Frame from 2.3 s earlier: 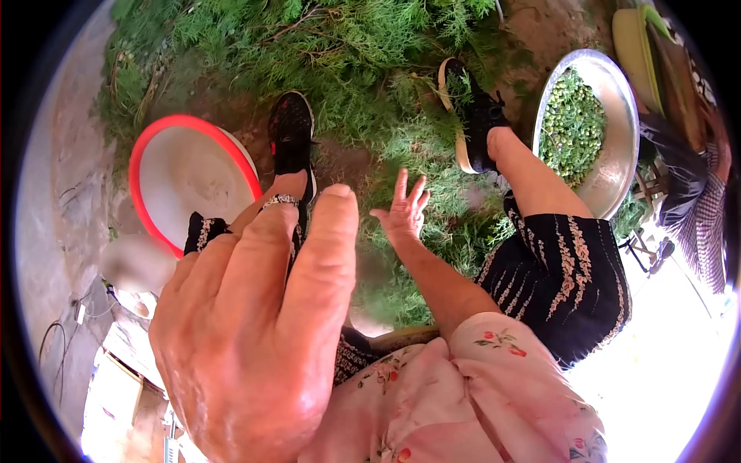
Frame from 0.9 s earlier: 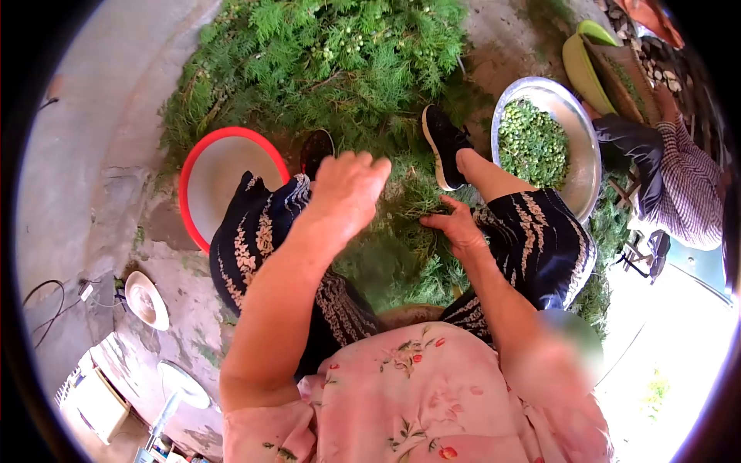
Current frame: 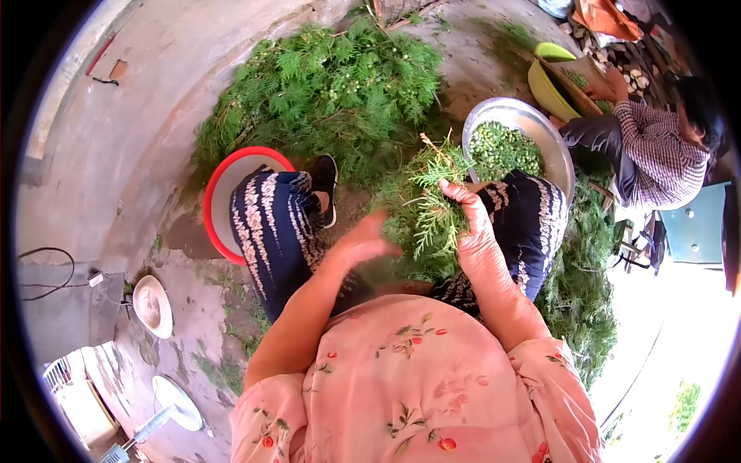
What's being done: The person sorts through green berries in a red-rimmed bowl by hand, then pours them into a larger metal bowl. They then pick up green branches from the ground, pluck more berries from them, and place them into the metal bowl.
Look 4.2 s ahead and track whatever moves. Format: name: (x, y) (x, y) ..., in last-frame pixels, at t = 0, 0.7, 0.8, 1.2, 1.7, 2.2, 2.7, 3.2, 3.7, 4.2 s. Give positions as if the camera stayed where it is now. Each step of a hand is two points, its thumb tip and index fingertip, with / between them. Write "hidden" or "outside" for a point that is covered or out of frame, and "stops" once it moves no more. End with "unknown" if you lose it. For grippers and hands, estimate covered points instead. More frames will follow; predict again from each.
bunch of green cypress sprigs: (431, 203) (444, 182) (451, 182) (427, 182) (483, 180) (401, 203) (387, 203) (371, 196) stops
left hand: (398, 244)/(390, 211) (370, 204)/(369, 209) (360, 200)/(360, 204) (411, 211)/(402, 196) (412, 210)/(410, 209) (387, 178)/(391, 178) (367, 175)/(369, 176) (356, 169)/(354, 172) (365, 166)/(365, 169) (389, 180)/(386, 183)
right hand: (445, 178)/(431, 177) (462, 169)/(466, 166) (465, 171)/(471, 169) (440, 180)/(450, 174) (494, 167)/(494, 164) (471, 166)/(466, 161) (435, 182)/(432, 186) (460, 166)/(459, 164) (432, 192)/(432, 186) (397, 205)/(403, 196)

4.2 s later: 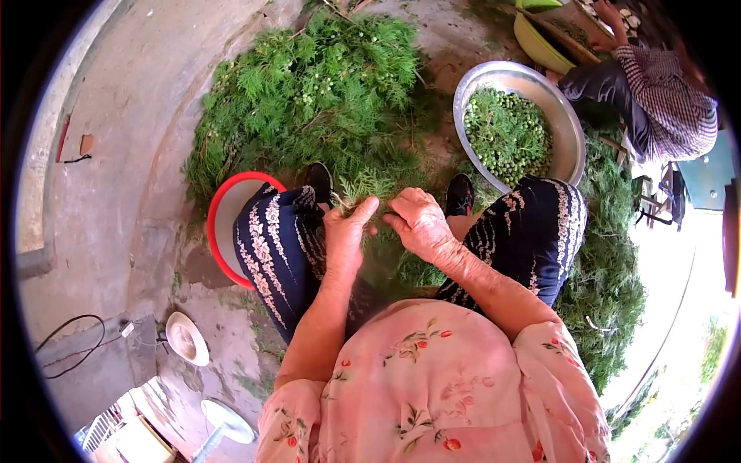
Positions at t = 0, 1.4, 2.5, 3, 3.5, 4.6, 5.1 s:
bunch of green cypress sprigs: (368, 194) (519, 133) (519, 133) (519, 133) (519, 133) hidden hidden
left hand: (373, 198)/(371, 201) (379, 243)/(376, 233) (325, 142)/(331, 119) (326, 143)/(336, 117) (325, 133)/(332, 110) (328, 128)/(329, 109) (321, 131)/(323, 112)
right hand: (388, 220)/(393, 209) (536, 118)/(543, 100) (399, 265)/(399, 266) (410, 220)/(409, 217) (415, 217)/(419, 215) (420, 147)/(419, 143) (396, 193)/(399, 191)

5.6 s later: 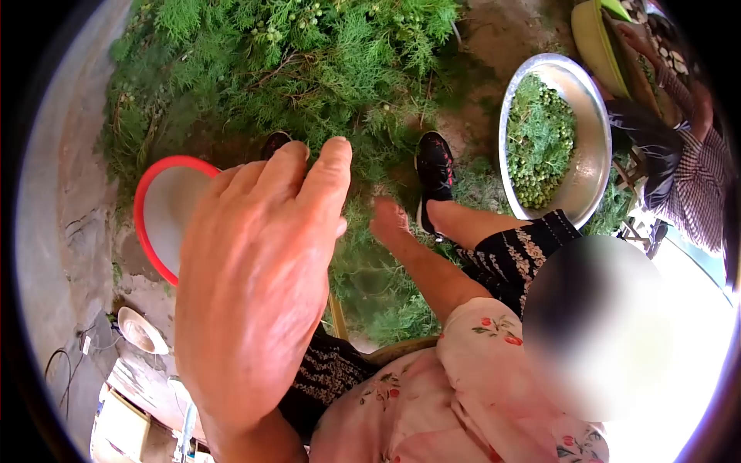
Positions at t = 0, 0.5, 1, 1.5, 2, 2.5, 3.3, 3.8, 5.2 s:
left hand: (324, 218)/(335, 140) (369, 226)/(383, 169) (348, 240)/(375, 163) (344, 237)/(369, 165) (348, 228)/(378, 159) (355, 234)/(384, 160) (358, 233)/(383, 165) (372, 241)/(388, 175) (363, 243)/(399, 178)
right hand: (376, 217)/(376, 206) (497, 122)/(488, 109) (462, 198)/(465, 187) (458, 171)/(462, 166) (460, 135)/(468, 124) (470, 169)/(479, 164) (467, 175)/(474, 170) (501, 190)/(509, 177) (436, 216)/(453, 193)

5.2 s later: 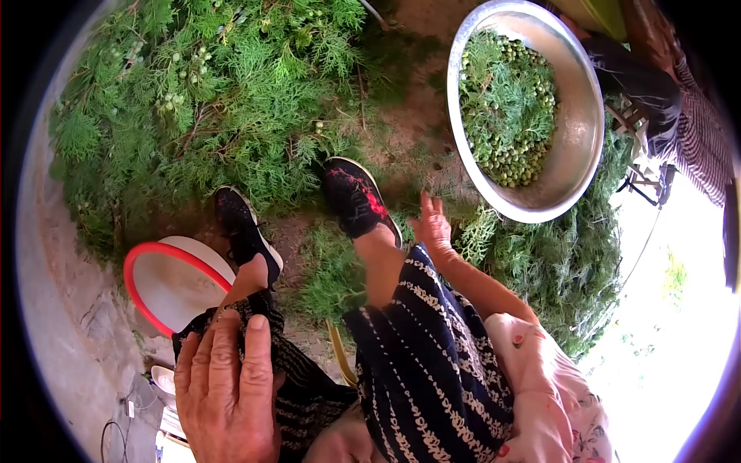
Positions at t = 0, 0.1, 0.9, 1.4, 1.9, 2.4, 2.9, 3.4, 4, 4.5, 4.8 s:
small green cypress sprig: hidden hidden (439, 250) (496, 263) (536, 272) (497, 281) hidden hidden hidden hidden hidden
left hand: (257, 372)/(258, 312) (259, 370)/(261, 311) (281, 370)/(282, 317) (335, 348)/(336, 304) (467, 314)/(458, 288) (436, 333)/(430, 315) (442, 347)/(418, 361) (315, 357)/(324, 363) (360, 350)/(373, 314) (358, 317)/(366, 272) (363, 317)/(369, 276)
right hand: (411, 222)/(424, 192) (405, 235)/(419, 196) (434, 261)/(433, 252) (500, 256)/(498, 238) (553, 290)/(545, 242) (564, 175)/(579, 144) (452, 224)/(457, 228) (563, 169)/(568, 162) (523, 166)/(522, 165) (516, 78)/(517, 78) (471, 77)/(472, 69)

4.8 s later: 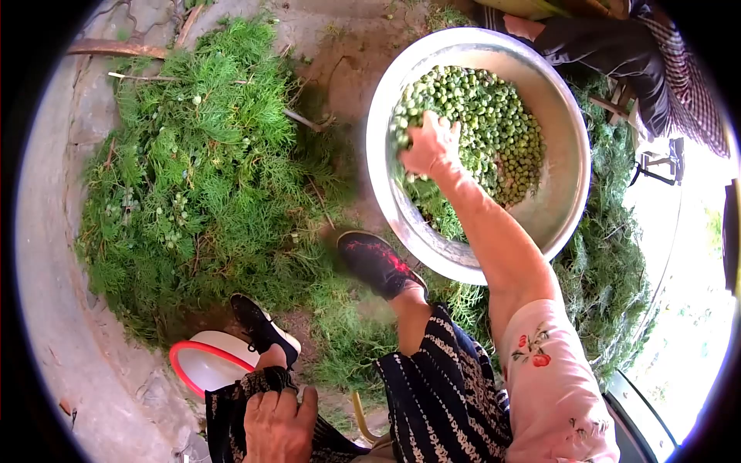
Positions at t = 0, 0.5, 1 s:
left hand: (302, 417)/(307, 389) (301, 408)/(307, 385) (301, 403)/(308, 373)
right hand: (411, 151)/(414, 138) (519, 148)/(532, 132) (505, 119)/(480, 104)

